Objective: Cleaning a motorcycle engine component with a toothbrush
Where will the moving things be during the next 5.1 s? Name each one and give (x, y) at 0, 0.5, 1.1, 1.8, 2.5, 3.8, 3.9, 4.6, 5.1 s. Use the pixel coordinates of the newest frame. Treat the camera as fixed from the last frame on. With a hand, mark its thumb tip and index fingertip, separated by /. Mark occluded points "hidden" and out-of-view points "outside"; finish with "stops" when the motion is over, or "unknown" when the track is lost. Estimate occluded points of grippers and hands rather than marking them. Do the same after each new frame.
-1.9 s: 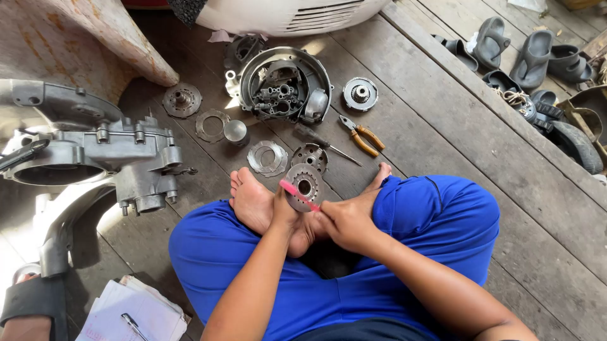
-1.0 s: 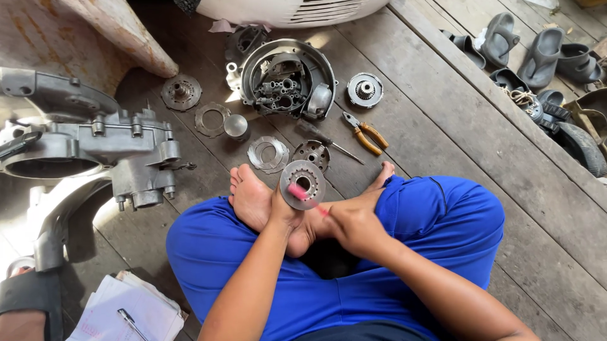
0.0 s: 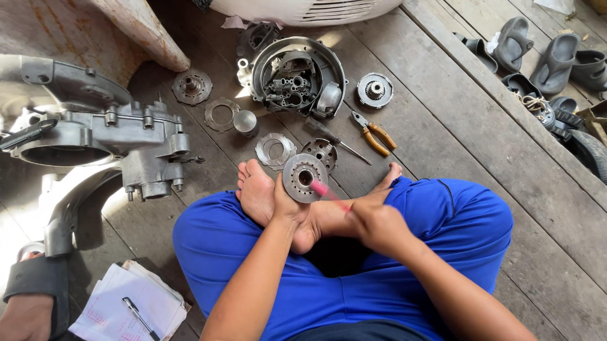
round metal clutch hub: (304, 178) (306, 179) (308, 179) (312, 182) (312, 183) (316, 186) (316, 185) (306, 181) (307, 180)
pink toothbrush: (332, 198) (323, 212) (338, 187) (333, 178) (323, 180) (329, 182) (325, 186) (336, 180) (335, 198)
left hand: (286, 172)/(295, 177) (294, 166)/(300, 174) (296, 161)/(308, 169) (306, 167)/(316, 174) (304, 165)/(314, 172) (313, 172)/(322, 170) (312, 170)/(319, 170) (295, 171)/(302, 173) (294, 167)/(302, 170)
right hand: (348, 218)/(357, 217) (340, 228)/(352, 227) (354, 209)/(362, 208) (344, 198)/(353, 200) (334, 205)/(344, 206) (339, 206)/(349, 206) (337, 209)/(345, 208) (345, 205)/(354, 208) (347, 219)/(355, 220)

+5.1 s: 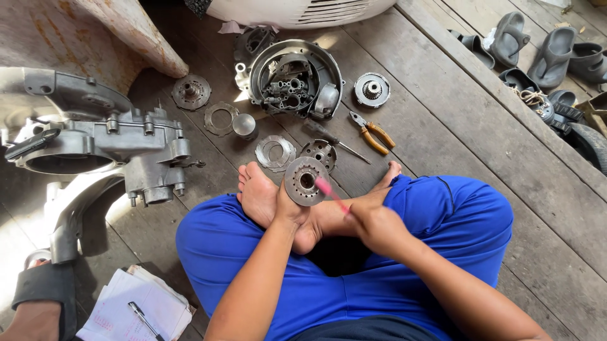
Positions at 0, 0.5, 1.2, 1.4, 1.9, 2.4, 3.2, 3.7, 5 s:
round metal clutch hub: (306, 181) (309, 177) (303, 173) (305, 174) (304, 182) (304, 183) (305, 184) (307, 184) (316, 190)
pink toothbrush: (335, 198) (323, 214) (320, 205) (329, 192) (322, 208) (321, 216) (337, 191) (333, 204) (331, 182)
left hand: (294, 168)/(302, 171) (294, 169)/(303, 172) (290, 168)/(296, 169) (290, 171)/(293, 166) (287, 171)/(294, 177) (287, 170)/(296, 177) (292, 168)/(296, 175) (294, 169)/(298, 175) (318, 174)/(329, 182)
right hand: (347, 219)/(356, 219) (336, 235)/(346, 236) (333, 227)/(344, 229) (340, 216)/(349, 218) (337, 229)/(346, 229) (337, 235)/(348, 234) (350, 216)/(360, 216) (354, 224)/(362, 223) (342, 204)/(350, 207)

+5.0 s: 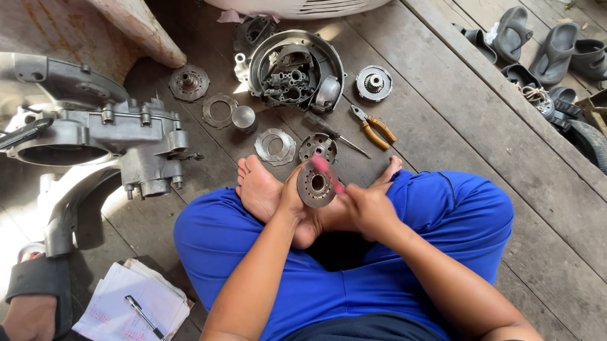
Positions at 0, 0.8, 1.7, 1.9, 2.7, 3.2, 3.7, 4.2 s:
pink toothbrush: (331, 176) (317, 198) (317, 192) (319, 190) (330, 170) (333, 166) (331, 175) (318, 192)
left hand: (319, 168)/(329, 176) (311, 165)/(319, 165) (309, 165)/(317, 163) (311, 166)/(316, 172) (307, 160)/(317, 166) (304, 167)/(311, 170) (313, 168)/(321, 172) (306, 164)/(313, 168)
right hand: (342, 198)/(351, 201) (330, 218)/(340, 221) (330, 212)/(340, 213) (330, 210)/(340, 213) (342, 191)/(350, 197) (347, 186)/(354, 194) (346, 191)/(354, 198) (340, 206)/(344, 212)

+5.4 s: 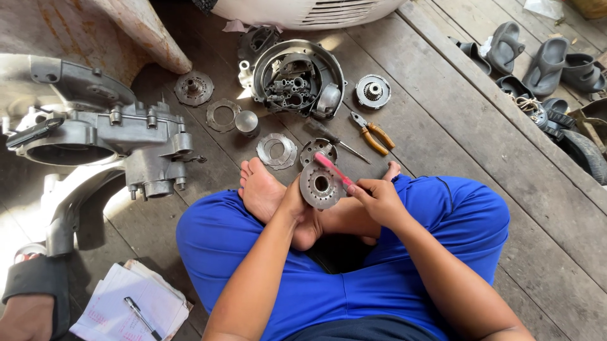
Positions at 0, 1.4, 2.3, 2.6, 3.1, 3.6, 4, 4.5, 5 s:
round metal clutch hub: (321, 185) (318, 181) (314, 181) (315, 180) (318, 179) (319, 179) (318, 179) (314, 176) (312, 175)
pink toothbrush: (336, 170) (329, 193) (326, 193) (334, 179) (334, 176) (325, 196) (325, 190) (333, 174) (334, 176)
left hand: (314, 168)/(322, 173) (310, 166)/(322, 182) (307, 163)/(316, 170) (304, 165)/(315, 174) (313, 161)/(323, 170) (310, 165)/(318, 169) (307, 163)/(317, 168) (303, 166)/(309, 170) (301, 164)/(311, 166)
right hand: (350, 187)/(351, 197) (347, 202)/(344, 204) (349, 204)/(346, 202) (357, 194)/(352, 190) (353, 196)/(349, 192) (346, 208)/(343, 202) (345, 205)/(342, 200) (352, 194)/(349, 192) (354, 194)/(352, 190)

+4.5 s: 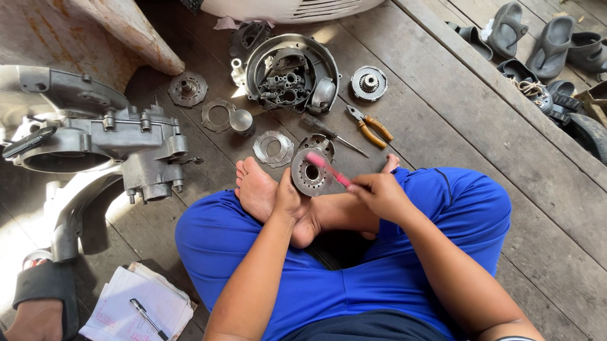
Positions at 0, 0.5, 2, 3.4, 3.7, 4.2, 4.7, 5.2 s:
round metal clutch hub: (311, 172) (308, 171) (292, 308) (333, 187) (332, 185) (332, 190) (327, 186) (327, 185)
pink toothbrush: (330, 170) (331, 171) hidden (363, 193) (359, 193) (358, 191) (353, 204) (354, 202)
left hand: (300, 163)/(306, 167) (298, 160)/(307, 162) (294, 163)/(304, 167) (295, 200)/(304, 206) (294, 200)/(303, 205) (286, 205)/(296, 210) (310, 177)/(322, 184) (315, 167)/(328, 176)
right hand: (350, 189)/(347, 187) (353, 188)/(350, 185) (334, 294)/(333, 290) (385, 217)/(381, 204) (389, 209)/(384, 203) (381, 202)/(379, 199) (374, 212)/(367, 206) (375, 209)/(370, 204)

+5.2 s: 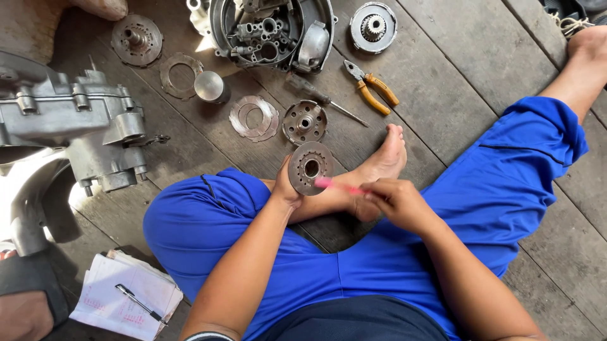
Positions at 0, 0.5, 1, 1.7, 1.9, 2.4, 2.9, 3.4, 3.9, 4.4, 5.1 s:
pink toothbrush: (341, 188) (352, 162) (347, 181) (346, 180) (350, 167) (344, 181) (341, 183) (332, 180) (329, 190) (343, 164) (328, 189)
right hand: (365, 196)/(359, 190) (374, 182)/(370, 175) (370, 192)/(364, 186) (369, 191)/(364, 184) (371, 183)/(365, 175) (367, 194)/(361, 187) (363, 197)/(357, 189) (351, 200)/(347, 191) (344, 202)/(343, 191) (354, 190)/(352, 179) (342, 207)/(338, 198)

